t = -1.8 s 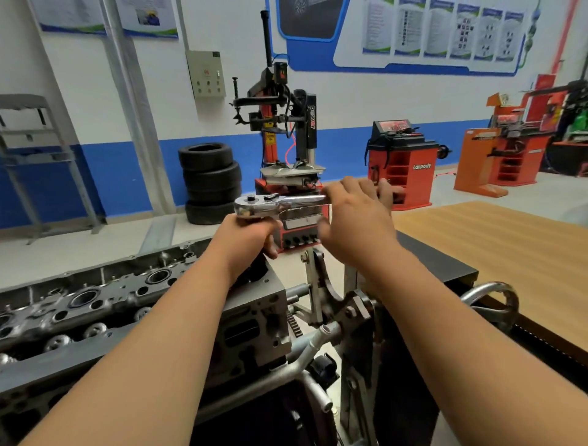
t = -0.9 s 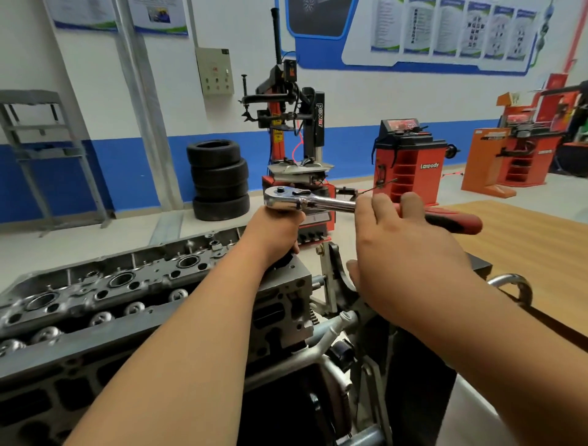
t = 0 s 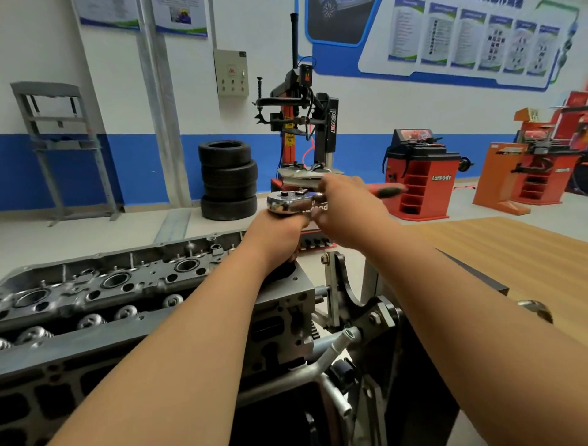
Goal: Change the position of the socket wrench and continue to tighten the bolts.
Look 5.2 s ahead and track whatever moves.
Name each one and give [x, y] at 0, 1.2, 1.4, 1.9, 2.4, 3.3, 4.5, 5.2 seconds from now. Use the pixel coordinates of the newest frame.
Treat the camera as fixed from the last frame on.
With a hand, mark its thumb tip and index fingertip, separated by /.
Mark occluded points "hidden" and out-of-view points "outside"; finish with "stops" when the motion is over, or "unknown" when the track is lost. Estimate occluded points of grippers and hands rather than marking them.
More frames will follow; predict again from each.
chrome ratchet socket wrench with red and black handle: [333, 197] [366, 220] [364, 215] [283, 195] [365, 221] [285, 193] [310, 195] [316, 193]
left hand: [307, 220]/[306, 229] [300, 224]/[305, 228] [303, 220]/[307, 220] [294, 226]/[297, 240] [298, 219]/[299, 235] [298, 227]/[303, 241] [304, 226]/[313, 237] [304, 216]/[313, 220]
right hand: [314, 206]/[317, 190] [324, 236]/[325, 190] [323, 223]/[322, 193] [254, 188]/[267, 193] [319, 255]/[335, 204] [287, 204]/[286, 192] [301, 201]/[300, 195] [303, 204]/[304, 198]

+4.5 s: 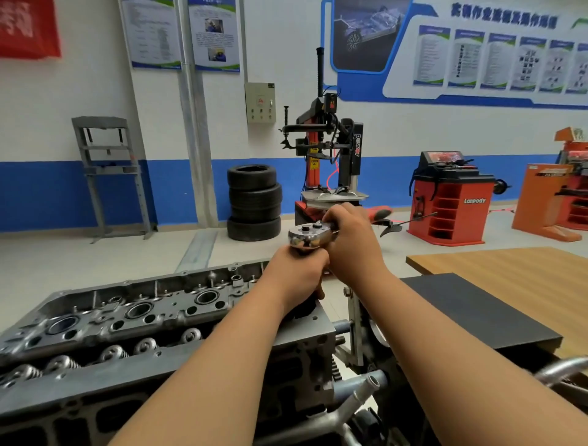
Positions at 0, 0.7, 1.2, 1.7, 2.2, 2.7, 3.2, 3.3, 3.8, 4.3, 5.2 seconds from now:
chrome ratchet socket wrench with red and black handle: [333, 228] [339, 226] [372, 237] [352, 229] [355, 231] [381, 242] [337, 227] [365, 233] [379, 242] [324, 225] [312, 227]
left hand: [325, 260]/[335, 274] [326, 250]/[336, 254] [319, 254]/[323, 273] [326, 256]/[332, 271] [325, 256]/[330, 281] [328, 256]/[332, 273] [321, 257]/[329, 282] [320, 258]/[326, 278] [325, 259]/[326, 278] [330, 255]/[328, 269] [324, 250]/[325, 268]
right hand: [323, 232]/[322, 227] [325, 236]/[326, 231] [340, 254]/[346, 226] [333, 238]/[336, 232] [337, 238]/[337, 231] [353, 257]/[356, 230] [324, 235]/[325, 226] [340, 247]/[347, 228] [355, 259]/[360, 228] [317, 232]/[318, 220] [310, 232]/[312, 218]

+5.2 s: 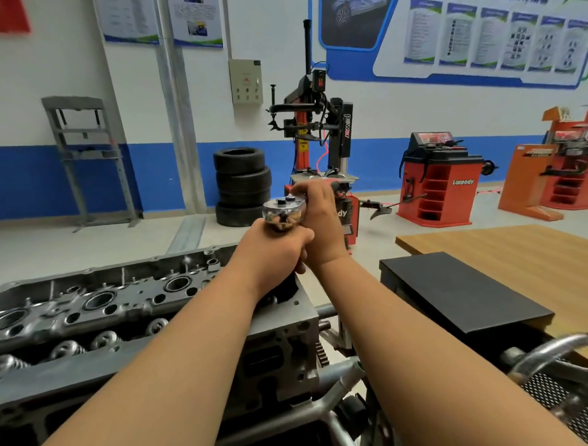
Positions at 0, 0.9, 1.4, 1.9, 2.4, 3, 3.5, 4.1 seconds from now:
chrome ratchet socket wrench with red and black handle: [294, 204] [304, 200] [325, 205] [335, 204] [285, 204] [362, 215] [291, 203] [377, 230]
left hand: [306, 229]/[307, 249] [310, 230]/[309, 251] [311, 234]/[312, 260] [314, 232]/[310, 257] [307, 239]/[296, 267] [311, 238]/[309, 252] [306, 238]/[301, 265] [311, 241]/[307, 254]
right hand: [293, 211]/[294, 195] [303, 206]/[299, 201] [311, 214]/[315, 203] [322, 210]/[333, 217] [279, 212]/[281, 215] [342, 233]/[346, 221] [299, 203]/[295, 209] [334, 238]/[349, 215]

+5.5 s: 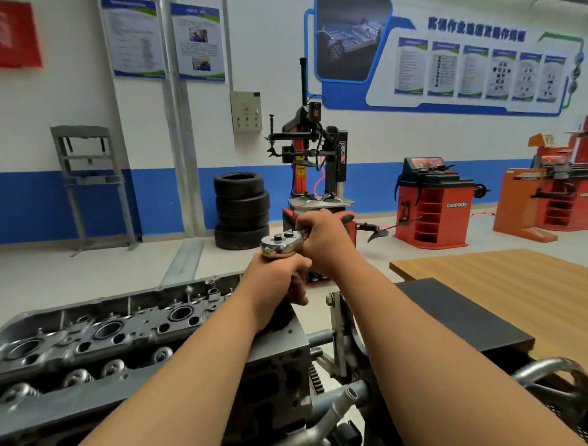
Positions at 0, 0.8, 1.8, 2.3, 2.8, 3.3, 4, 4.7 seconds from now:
chrome ratchet socket wrench with red and black handle: [303, 235] [365, 269] [365, 274] [289, 238] [365, 270] [301, 234] [359, 278] [298, 234]
left hand: [307, 260]/[307, 265] [305, 263]/[301, 276] [308, 268]/[307, 279] [307, 262]/[303, 274] [302, 259]/[304, 269] [308, 260]/[308, 272] [304, 262]/[311, 275] [303, 258]/[301, 271]
right hand: [300, 241]/[302, 240] [317, 284]/[332, 249] [303, 304]/[333, 256] [293, 241]/[289, 244] [316, 308]/[334, 253] [294, 239]/[288, 232] [306, 334]/[333, 262] [297, 238]/[291, 235]

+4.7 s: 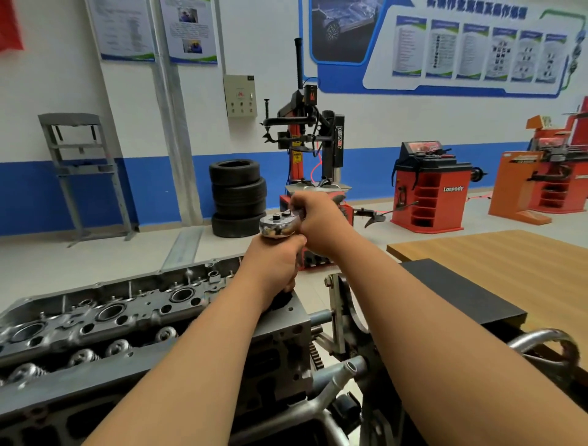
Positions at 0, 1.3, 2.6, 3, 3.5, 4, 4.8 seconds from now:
chrome ratchet socket wrench with red and black handle: [296, 216] [362, 241] [364, 245] [291, 217] [312, 218] [350, 227] [338, 223]
left hand: [302, 240]/[299, 252] [297, 249]/[300, 254] [305, 244]/[305, 249] [306, 238]/[304, 255] stops
right hand: [295, 220]/[289, 217] [330, 278]/[342, 235] [328, 283]/[341, 231] [290, 222]/[288, 220] [304, 224]/[305, 219] [330, 246]/[335, 221] [318, 233]/[324, 208]

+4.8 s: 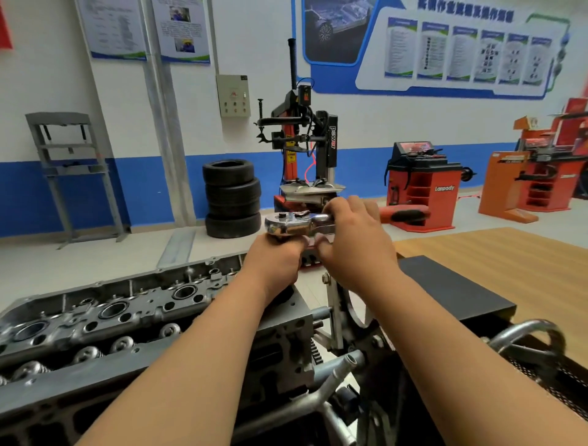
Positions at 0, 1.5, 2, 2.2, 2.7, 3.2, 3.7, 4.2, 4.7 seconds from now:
chrome ratchet socket wrench with red and black handle: [338, 220] [340, 214] [318, 214] [362, 234] [291, 215] [308, 215] [314, 216] [334, 217] [330, 216]
left hand: [305, 240]/[308, 254] [290, 230]/[299, 237] [291, 242]/[298, 250] [279, 239]/[303, 238] [299, 246]/[302, 253] [295, 237]/[306, 245] [302, 241]/[314, 250] [306, 243]/[313, 257] [313, 240]/[312, 252]
right hand: [318, 230]/[323, 206] [257, 211]/[280, 222] [273, 191]/[282, 218] [275, 234]/[309, 221] [291, 163]/[265, 209] [279, 182]/[278, 212] [310, 233]/[289, 190] [335, 237]/[319, 196] [322, 226]/[312, 198]

